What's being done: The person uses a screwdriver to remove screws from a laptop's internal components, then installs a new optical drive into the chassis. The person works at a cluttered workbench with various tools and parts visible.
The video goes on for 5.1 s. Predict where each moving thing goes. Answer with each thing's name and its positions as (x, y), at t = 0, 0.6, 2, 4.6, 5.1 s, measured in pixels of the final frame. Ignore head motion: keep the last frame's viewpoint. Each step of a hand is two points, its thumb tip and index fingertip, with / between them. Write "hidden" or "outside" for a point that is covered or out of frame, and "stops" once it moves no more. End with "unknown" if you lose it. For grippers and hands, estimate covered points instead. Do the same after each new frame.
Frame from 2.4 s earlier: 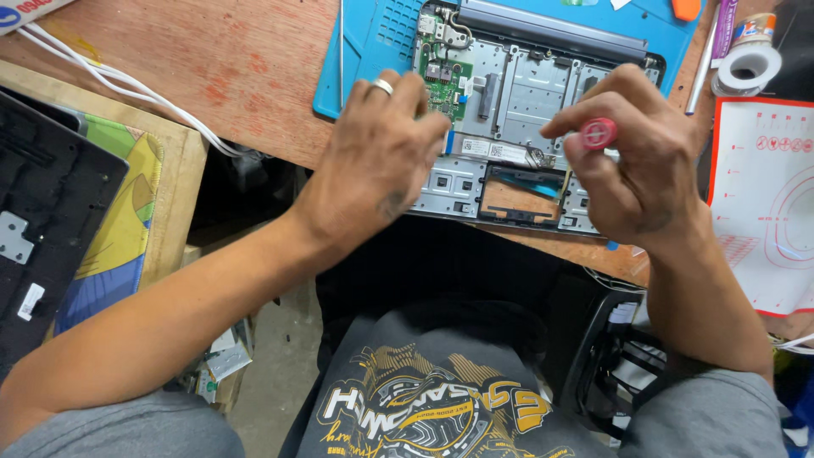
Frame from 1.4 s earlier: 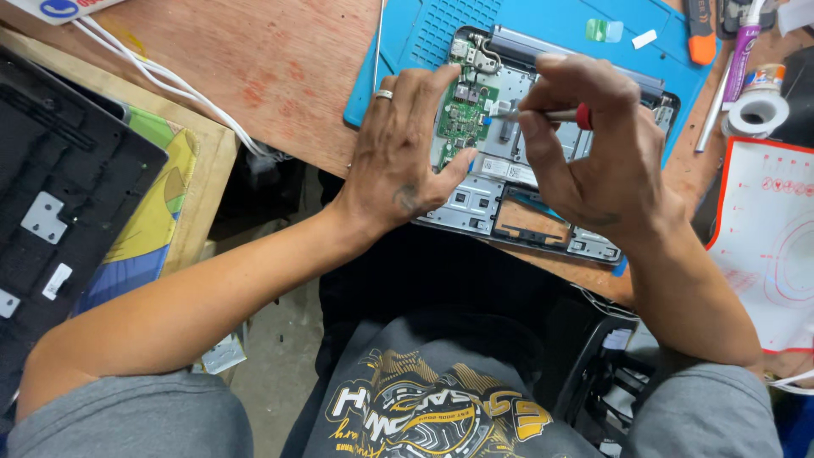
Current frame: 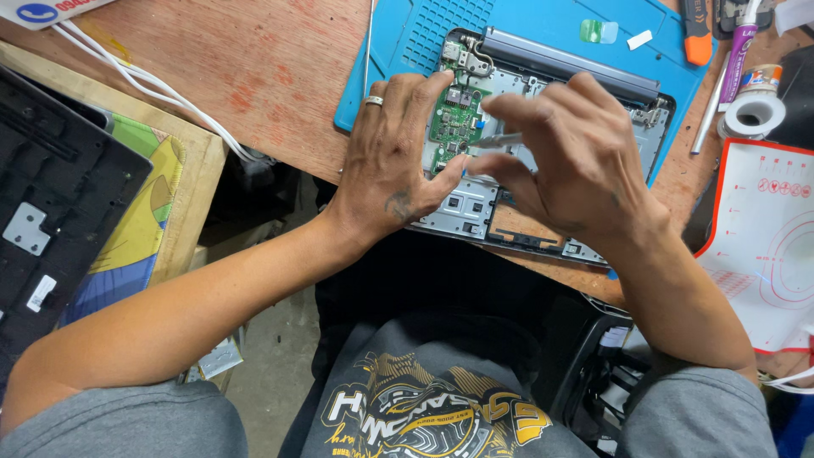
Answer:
silver screwdriver with red cap: (506, 140) hidden (579, 140) (720, 158) (718, 159)
left hand: (462, 162)/(443, 75) (464, 160)/(445, 72) (418, 85)/(426, 43) unknown
right hand: (477, 158)/(502, 112) (484, 139)/(502, 122) (524, 127)/(561, 96) (667, 154)/(695, 149) (666, 154)/(693, 149)

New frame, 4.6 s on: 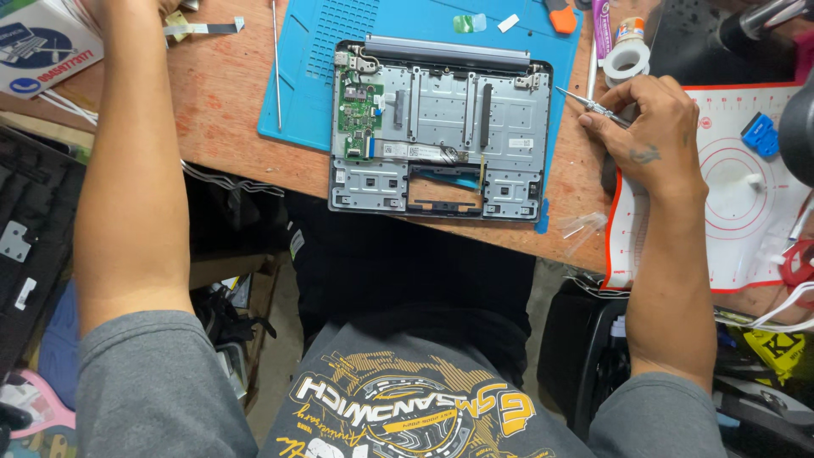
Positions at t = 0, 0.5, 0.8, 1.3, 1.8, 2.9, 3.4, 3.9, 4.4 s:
silver screwdriver with red cap: (603, 111) (601, 112) (599, 114) (593, 115) (564, 163) stops
small metal-backed touchpad module: hidden hidden hidden (328, 175) (370, 221) (391, 247) (410, 226) (416, 215) (410, 230)
right hand: (585, 124)/(608, 114) (584, 124)/(606, 114) (585, 126)/(607, 115) (588, 127)/(610, 114) (459, 228)/(461, 203) (445, 226)/(450, 202) (452, 221)/(456, 190) stops

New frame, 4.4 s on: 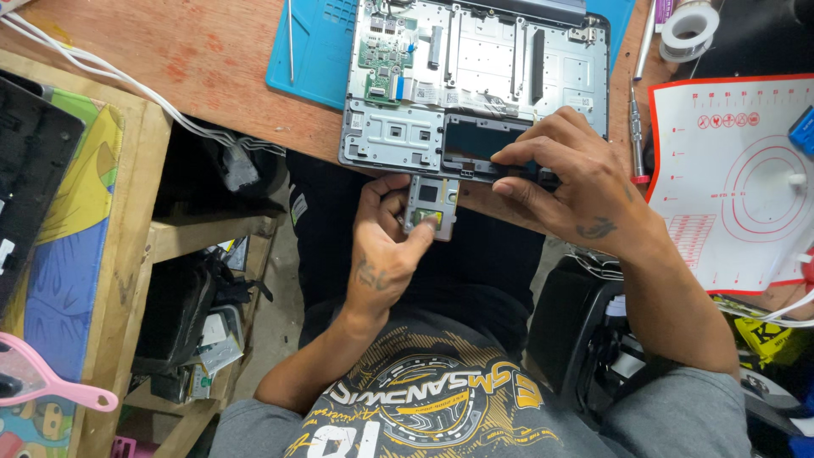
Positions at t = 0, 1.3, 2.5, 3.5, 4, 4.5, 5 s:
grey laptop keyboard chassis: (476, 79) (483, 84) (494, 81) (494, 81) (494, 81) (499, 78) (501, 81)
small metal-backed touchpad module: (432, 201) (467, 198) (464, 199) (478, 178) (486, 189) (502, 170) (498, 160)
left hand: (431, 220)/(408, 178) (459, 203)/(447, 190) (447, 189)/(454, 166) (459, 205)/(454, 153) (463, 203)/(457, 152) (432, 164)/(449, 206) (435, 166)/(437, 222)
right hand: (491, 196)/(501, 161) (507, 194)/(505, 164) (482, 232)/(472, 195) (477, 220)/(473, 193) (504, 216)/(504, 156) (508, 195)/(514, 168) (512, 185)/(511, 158)

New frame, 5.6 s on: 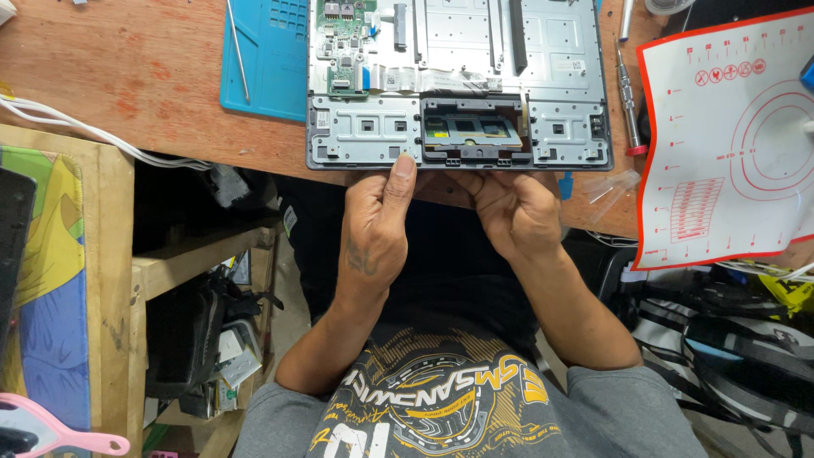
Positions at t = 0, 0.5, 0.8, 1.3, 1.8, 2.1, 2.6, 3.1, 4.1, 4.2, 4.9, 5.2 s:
grey laptop keyboard chassis: (457, 53) (453, 57) (450, 59) (449, 60) (447, 61) (448, 62) (449, 64) (443, 68) (442, 71) (445, 72) (443, 84) (445, 85)
small metal-backed touchpad module: (471, 131) (468, 130) (465, 133) (465, 135) (464, 138) (464, 139) (466, 139) (460, 142) (459, 144) (462, 146) (465, 152) (466, 152)
left hand: (402, 161)/(409, 218) (400, 165)/(403, 217) (397, 167)/(401, 216) (398, 169)/(403, 217) (399, 169)/(408, 205) (399, 169)/(416, 167) (413, 154)/(416, 138) (404, 159)/(415, 144) (401, 156)/(411, 143) (408, 156)/(416, 142) (413, 159)/(416, 145) (415, 154)/(415, 137)
right hand: (505, 163)/(482, 138) (532, 142)/(489, 120) (529, 137)/(488, 119) (523, 143)/(489, 130) (522, 146)/(488, 133) (523, 146)/(488, 132) (528, 145)/(490, 131) (534, 154)/(495, 129) (524, 149)/(490, 122) (525, 147)/(490, 120) (526, 144)/(499, 122) (537, 142)/(497, 118)

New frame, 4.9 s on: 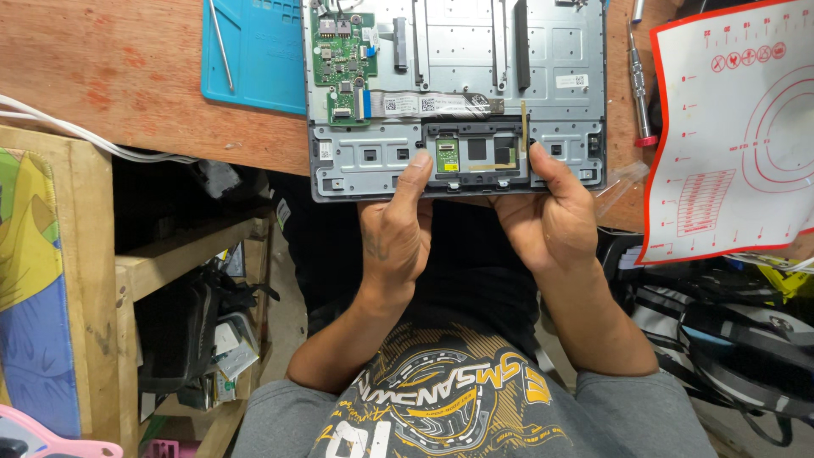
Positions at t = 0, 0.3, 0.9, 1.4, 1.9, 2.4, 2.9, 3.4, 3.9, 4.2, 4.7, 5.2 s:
grey laptop keyboard chassis: (454, 76) (458, 79) (458, 80) (457, 81) (459, 82) (447, 86) (445, 97) (470, 74) outside outside (446, 58) (459, 79)
small metal-backed touchpad module: (476, 153) (477, 154) (478, 154) (477, 155) (477, 159) (476, 163) (466, 163) (494, 136) (532, 95) (557, 68) (605, 17) (600, 58)
left hand: (421, 161)/(424, 143) (423, 155)/(422, 135) (419, 152)/(422, 135) (417, 150)/(424, 134) (417, 158)/(422, 141) (447, 182)/(441, 165) (439, 181)/(437, 165) (480, 169)/(483, 156) (337, 47)/(306, 13) (380, 98)/(345, 51) (359, 122)/(348, 75) (381, 128)/(378, 99)
right hand: (541, 146)/(512, 119) (555, 147)/(512, 117) (544, 146)/(512, 122) (543, 148)/(525, 116) (542, 153)/(517, 126) (544, 163)/(520, 133) (500, 279)/(492, 249) (529, 149)/(519, 114) (685, 21)/outside outside (604, 62)/(574, 29) (593, 50)/(576, 11)

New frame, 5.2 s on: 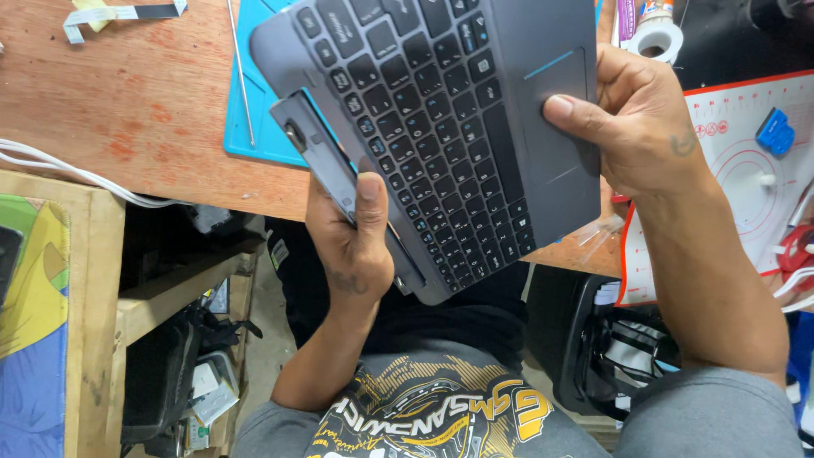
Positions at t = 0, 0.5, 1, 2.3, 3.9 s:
grey laptop keyboard chassis: (439, 134) (474, 100) (471, 85) (424, 135) (382, 116)
small metal-backed touchpad module: (560, 117) (601, 97) hidden (445, 203) (403, 188)
left hand: (370, 179)/(367, 151) (368, 141)/(377, 102) (358, 113)/(387, 44) (389, 229)/(415, 201) (382, 224)/(392, 206)
right hand: (554, 109)/(538, 75) (585, 130)/(616, 44) (597, 179)/(622, 133) (563, 205)/(603, 142) (613, 118)/(632, 113)

